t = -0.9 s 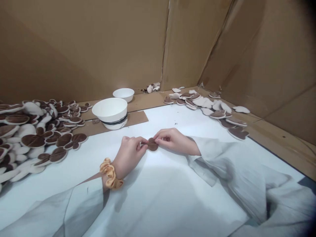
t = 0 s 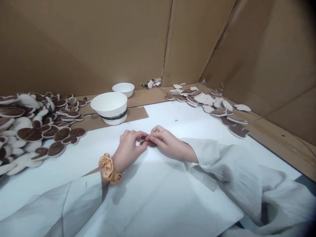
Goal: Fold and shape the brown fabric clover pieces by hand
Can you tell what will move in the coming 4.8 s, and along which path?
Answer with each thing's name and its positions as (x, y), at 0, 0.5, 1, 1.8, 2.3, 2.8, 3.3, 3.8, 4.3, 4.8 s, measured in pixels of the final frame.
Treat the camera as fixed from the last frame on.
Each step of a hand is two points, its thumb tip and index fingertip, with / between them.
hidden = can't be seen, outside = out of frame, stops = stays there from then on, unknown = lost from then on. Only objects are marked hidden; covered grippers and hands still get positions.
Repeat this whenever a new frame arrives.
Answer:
right hand: (150, 138)/(146, 145) (151, 137)/(148, 145) (151, 142)/(146, 146) (161, 139)/(161, 145) (154, 144)/(158, 146) (157, 140)/(157, 139) (155, 139)/(152, 136) (152, 143)/(150, 141) (152, 140)/(153, 140) (153, 145)/(151, 137)

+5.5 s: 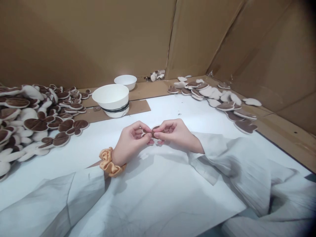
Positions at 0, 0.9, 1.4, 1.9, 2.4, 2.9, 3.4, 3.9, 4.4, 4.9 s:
left hand: (155, 134)/(150, 133) (147, 131)/(149, 126) (146, 134)/(149, 133) (149, 135)/(150, 136) (149, 135)/(150, 134) (151, 134)/(151, 133) (151, 131)/(150, 135) (151, 131)/(151, 134) (150, 131)/(151, 133) (151, 129)/(152, 131)
right hand: (155, 136)/(156, 135) (158, 127)/(152, 123) (156, 133)/(149, 135) (151, 133)/(147, 139) (157, 130)/(152, 136) (160, 127)/(158, 135) (162, 127)/(160, 134) (156, 132)/(152, 126) (157, 136)/(155, 130) (158, 134)/(158, 130)

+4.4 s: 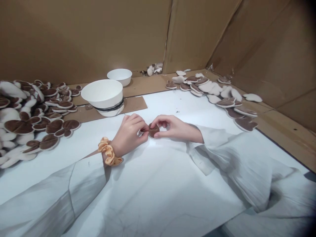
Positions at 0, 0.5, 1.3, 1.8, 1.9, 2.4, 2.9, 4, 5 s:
brown and white fabric clover piece: (153, 130) (154, 130) (153, 127) (153, 126) (152, 125) (153, 126) (155, 121) (151, 127) (150, 124)
left hand: (146, 130)/(147, 132) (147, 129)/(149, 131) (149, 131)/(152, 129) (151, 131)/(151, 127) (151, 131)/(151, 127) (150, 131)/(149, 130) (119, 114)/(121, 111) (124, 112)/(125, 115) (119, 132)/(118, 137)
right hand: (154, 136)/(151, 129) (154, 134)/(154, 129) (153, 133)/(156, 130) (154, 131)/(157, 128) (153, 131)/(156, 128) (153, 131)/(153, 127) (157, 125)/(158, 123) (154, 130)/(155, 128) (152, 127)/(153, 125)

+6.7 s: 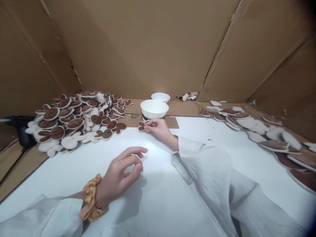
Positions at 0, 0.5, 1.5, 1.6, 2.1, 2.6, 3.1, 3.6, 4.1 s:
brown and white fabric clover piece: (143, 126) (144, 123) (145, 140) (145, 140) (144, 143) (137, 154) (145, 139) (138, 156) (145, 140)
left hand: (140, 163)/(140, 172) (146, 150)/(145, 152) (142, 152)/(143, 152) (142, 153)/(144, 152) (140, 149)/(142, 148) (139, 145)/(138, 148) (141, 156)/(144, 159) (138, 143)/(138, 147) (140, 153)/(142, 157)
right hand: (143, 127)/(145, 126) (145, 125)/(148, 124) (145, 141)/(147, 141) (144, 142)/(146, 141) (143, 148)/(144, 146) (141, 156)/(140, 157) (145, 142)/(147, 142) (142, 158)/(140, 162) (146, 144)/(147, 142)

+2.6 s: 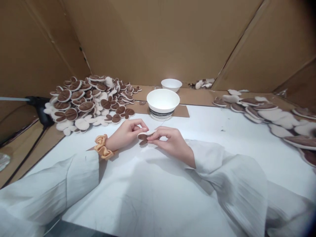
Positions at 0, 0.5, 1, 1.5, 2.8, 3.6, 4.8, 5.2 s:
brown and white fabric clover piece: (146, 138) (154, 124) (146, 140) (153, 125) (153, 125) (148, 140) (152, 129) (148, 139)
left hand: (147, 130)/(146, 134) (149, 141)/(151, 144) (147, 128)/(146, 132) (148, 138)/(149, 142) (153, 137)/(152, 139) (146, 131)/(146, 135) (148, 133)/(150, 138) (151, 132)/(150, 135)
right hand: (149, 140)/(148, 141) (154, 127)/(156, 128) (150, 143)/(148, 146) (155, 129)/(156, 128) (154, 130)/(154, 129) (151, 141)/(150, 143) (153, 134)/(151, 134) (152, 141)/(151, 144)

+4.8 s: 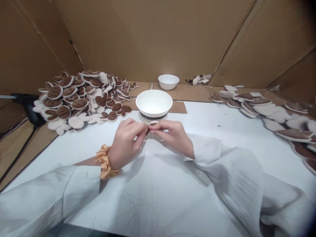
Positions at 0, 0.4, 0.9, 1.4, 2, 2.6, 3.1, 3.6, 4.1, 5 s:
brown and white fabric clover piece: (150, 126) (146, 136) (154, 121) (181, 109) (176, 124) (185, 126) (196, 114) (198, 114) (180, 131) (183, 124)
left hand: (146, 130)/(148, 135) (149, 129)/(148, 133) (155, 125)/(155, 127) (175, 121)/(173, 125) (173, 122)/(173, 125) (180, 117)/(180, 120) (181, 124)/(181, 127) (178, 125)/(176, 130) (176, 121)/(174, 127) (171, 128)/(172, 131)
right hand: (151, 131)/(149, 131) (150, 139)/(150, 142) (157, 126)/(158, 126) (178, 114)/(183, 116) (175, 129)/(177, 131) (182, 130)/(182, 125) (190, 115)/(188, 115) (195, 112)/(192, 119) (179, 134)/(179, 126) (185, 124)/(185, 127)

